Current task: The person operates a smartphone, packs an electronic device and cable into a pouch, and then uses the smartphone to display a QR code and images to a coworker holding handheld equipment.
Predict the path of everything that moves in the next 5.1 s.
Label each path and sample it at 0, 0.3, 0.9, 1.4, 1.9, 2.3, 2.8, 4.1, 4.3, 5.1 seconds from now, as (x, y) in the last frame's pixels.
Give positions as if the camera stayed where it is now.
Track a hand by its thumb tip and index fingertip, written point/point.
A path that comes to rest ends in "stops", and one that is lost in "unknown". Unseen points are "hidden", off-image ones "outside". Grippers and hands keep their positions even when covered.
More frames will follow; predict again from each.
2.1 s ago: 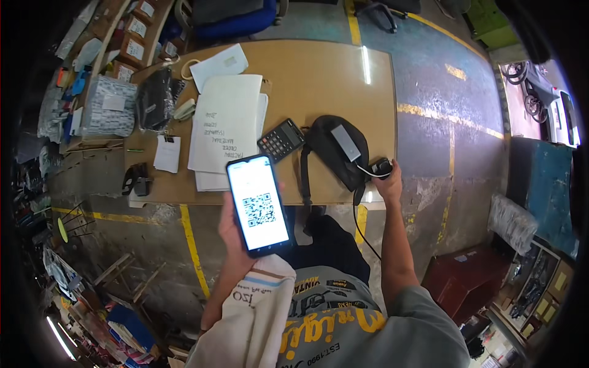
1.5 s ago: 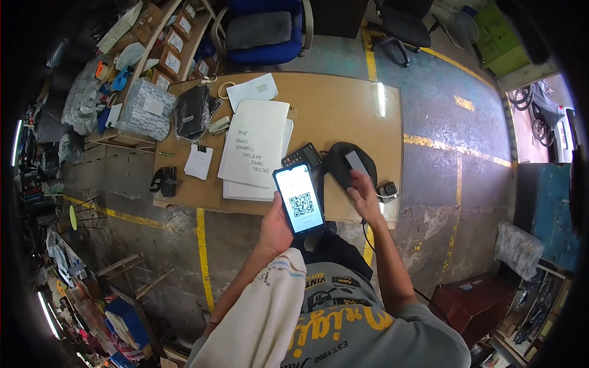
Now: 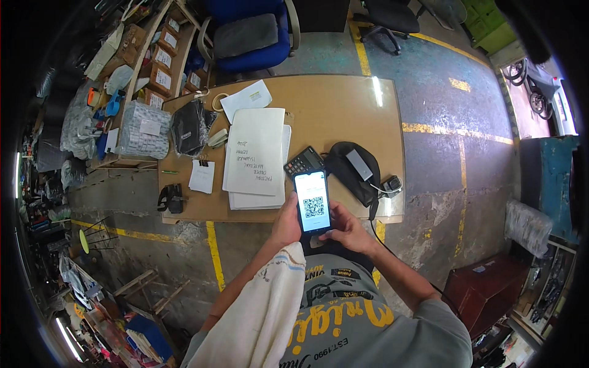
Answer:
smartphone: (312, 201) (308, 197) (308, 190) (309, 188) (316, 186) (319, 189) (330, 201) (298, 206) (293, 194) (293, 194)
small black electronic device: (392, 185) (392, 185) (392, 185) (392, 185) (392, 185) (392, 185) (392, 185) (392, 185) (392, 185) (389, 196)
left hand: (291, 193)/(312, 190) (288, 188)/(308, 183) (288, 178)/(307, 177) (288, 176)/(308, 174) (295, 175)/(313, 174) (298, 178)/(315, 176) (309, 188)/(321, 182) (301, 195)/(304, 199) (299, 189)/(301, 191) (297, 187)/(293, 185)
right hand: (328, 236)/(321, 203) (321, 230)/(317, 198) (314, 224)/(316, 192) (317, 220)/(317, 189) (328, 217)/(325, 185) (332, 218)/(330, 187) (351, 209)/(339, 189) (420, 202)/(424, 195) (394, 181)/(405, 172) (378, 196)/(396, 200)

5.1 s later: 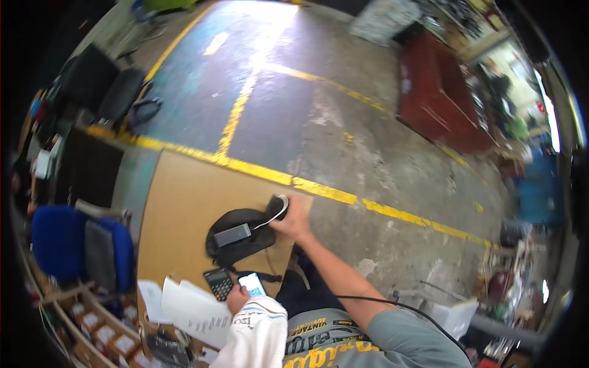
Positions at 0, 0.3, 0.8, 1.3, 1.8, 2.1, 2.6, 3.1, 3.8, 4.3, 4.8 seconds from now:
gray power bank: (233, 236) (237, 234) (232, 231) (227, 234) (245, 245) (237, 237) (235, 249) (237, 239) (224, 241) (231, 238) (227, 247)
small black electronic device: (277, 208) (275, 222) (284, 238) (274, 242) (276, 243) (276, 246) (266, 251) (295, 256) (266, 250) (255, 223) (248, 224)
short white cable: (278, 214) (275, 231) (271, 218) (264, 212) (271, 217) (270, 216) (257, 203) (265, 193) (246, 206) (253, 207) (236, 214)
left hand: (244, 288)/(241, 289) (230, 250)/(223, 238) (226, 243)/(222, 227) (226, 247)/(220, 231) (238, 254)/(236, 239) (235, 248)/(230, 232) (237, 263)/(233, 248) (239, 255)/(234, 240) (229, 257)/(225, 237) (236, 251)/(232, 236) (232, 260)/(226, 248)
right hand: (273, 219)/(285, 198) (274, 234)/(284, 214) (284, 249)/(295, 234) (271, 258)/(276, 241) (271, 257)/(276, 240) (271, 259)/(277, 243) (264, 263)/(266, 237) (292, 271)/(286, 244) (267, 262)/(265, 243) (258, 237)/(264, 220) (255, 235)/(259, 211)

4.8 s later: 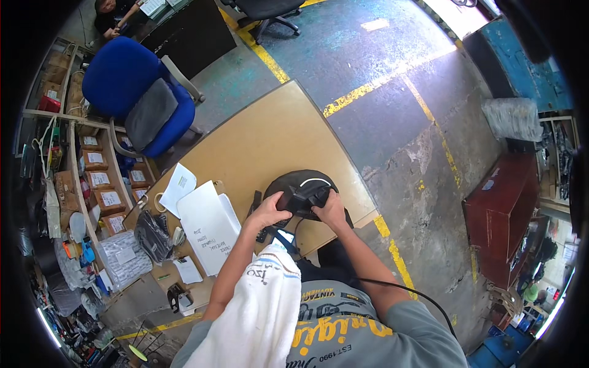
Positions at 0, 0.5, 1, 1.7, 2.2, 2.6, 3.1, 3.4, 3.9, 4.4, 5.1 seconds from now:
black waist pouch: (303, 193) (303, 193) (303, 193) (298, 178) (295, 177) (301, 178) (301, 184) (299, 183) (299, 185) (311, 183) (306, 195)
gray power bank: (291, 200) (304, 201) (300, 196) (300, 179) (303, 169) (301, 175) (301, 175) hidden hidden hidden hidden
short white cable: (316, 180) (333, 192) hidden hidden hidden (337, 183) (332, 187) (332, 184) (333, 183) (334, 182) hidden
left hand: (286, 213)/(286, 199) (293, 212)/(299, 198) (295, 203)/(300, 183) (278, 183)/(278, 176) (294, 195)/(295, 194) (294, 208)/(293, 206) (296, 209)/(297, 207) (315, 173)/(316, 168) (323, 171)/(320, 172) (314, 194)/(317, 186) (301, 216)/(303, 215)
right hand: (313, 206)/(331, 190) (324, 210)/(339, 186) (307, 202)/(306, 184) (306, 188)/(315, 174) (310, 178)/(320, 165) (353, 186)/(352, 183) (337, 199)/(338, 195) (338, 182)/(340, 176) (324, 190)/(324, 185) (347, 191)/(349, 190) (303, 183)/(298, 181)

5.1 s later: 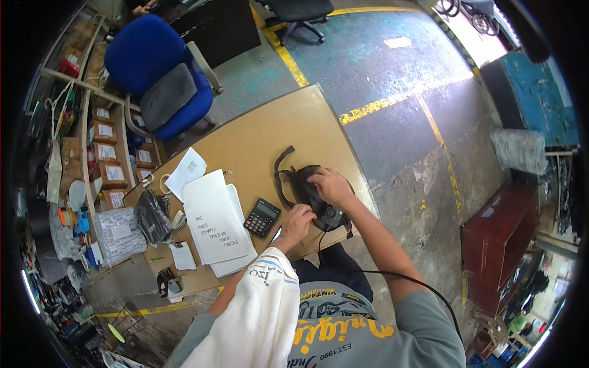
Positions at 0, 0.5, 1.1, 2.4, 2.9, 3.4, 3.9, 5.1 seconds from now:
black waist pouch: (318, 195) (327, 197) (327, 185) (324, 195) (325, 184) (325, 185) (324, 187) (339, 178)
left hand: (309, 215)/(311, 215) (294, 178)/(297, 174) (329, 217)/(324, 219) (319, 174)/(324, 169) (305, 181)/(306, 179) (319, 262)/(319, 264) (335, 259)/(331, 249) (356, 236)/(353, 237)
right hand: (316, 183)/(312, 181) (305, 177)/(306, 176) (337, 202)/(338, 200) (334, 187)/(335, 182) (346, 239)/(349, 234) (322, 165)/(315, 157) (320, 165)/(319, 157) (326, 196)/(324, 193)

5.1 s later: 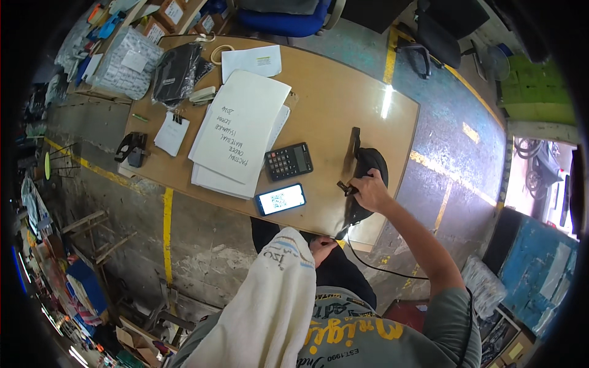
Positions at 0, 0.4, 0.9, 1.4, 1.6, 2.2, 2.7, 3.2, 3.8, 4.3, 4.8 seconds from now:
black waist pouch: (366, 184) (364, 180) (364, 209) (360, 225) (360, 229) hidden hidden hidden hidden hidden hidden
left hand: (336, 241)/(330, 240) (347, 239)/(344, 239) (349, 226)/(352, 225) (259, 250)/(251, 241) (270, 292)/(273, 287) (239, 302)/(243, 304) (252, 323)/(256, 318) (260, 332)/(262, 325) (232, 353)/(231, 342) (202, 294)/(196, 282) (215, 264)/(217, 259)
right hand: (354, 190)/(354, 186) (329, 188)/(332, 181) (342, 216)/(349, 222) (366, 211)/(368, 215) (376, 227)/(373, 230) (334, 267)/(343, 267) (302, 258)/(311, 257) (322, 264)/(329, 264) (367, 310)/(368, 311) (313, 245)/(311, 245) (352, 227)/(342, 221)

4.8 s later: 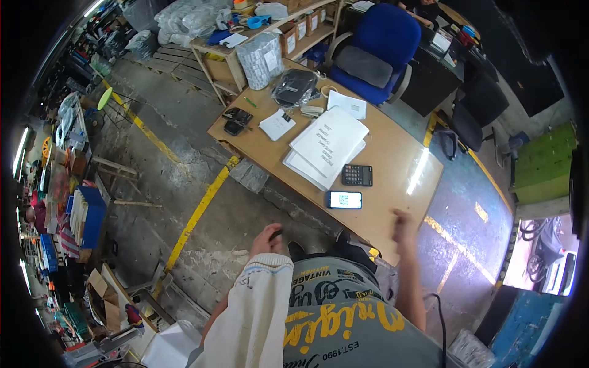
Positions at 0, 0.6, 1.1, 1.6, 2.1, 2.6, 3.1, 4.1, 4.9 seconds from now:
smartphone: (344, 200) (344, 200) (344, 200) (344, 200) (347, 199) (347, 205) (406, 192) (398, 186) (397, 183)
left hand: (278, 229)/(282, 224) (324, 244)/(333, 236) (331, 244)/(338, 240) (325, 250)/(324, 257) (334, 209)/(335, 195) (335, 217)/(332, 200) (402, 202)/(393, 191) (374, 191)/(381, 181) (375, 173)/(381, 172)
right hand: (400, 213)/(392, 212) (341, 243)/(340, 240) (340, 245)/(339, 242) (344, 249)/(338, 252) (416, 312)/(417, 313) (410, 251)/(410, 249) (407, 203)/(396, 190) (388, 224)/(392, 178) (384, 216)/(388, 177)

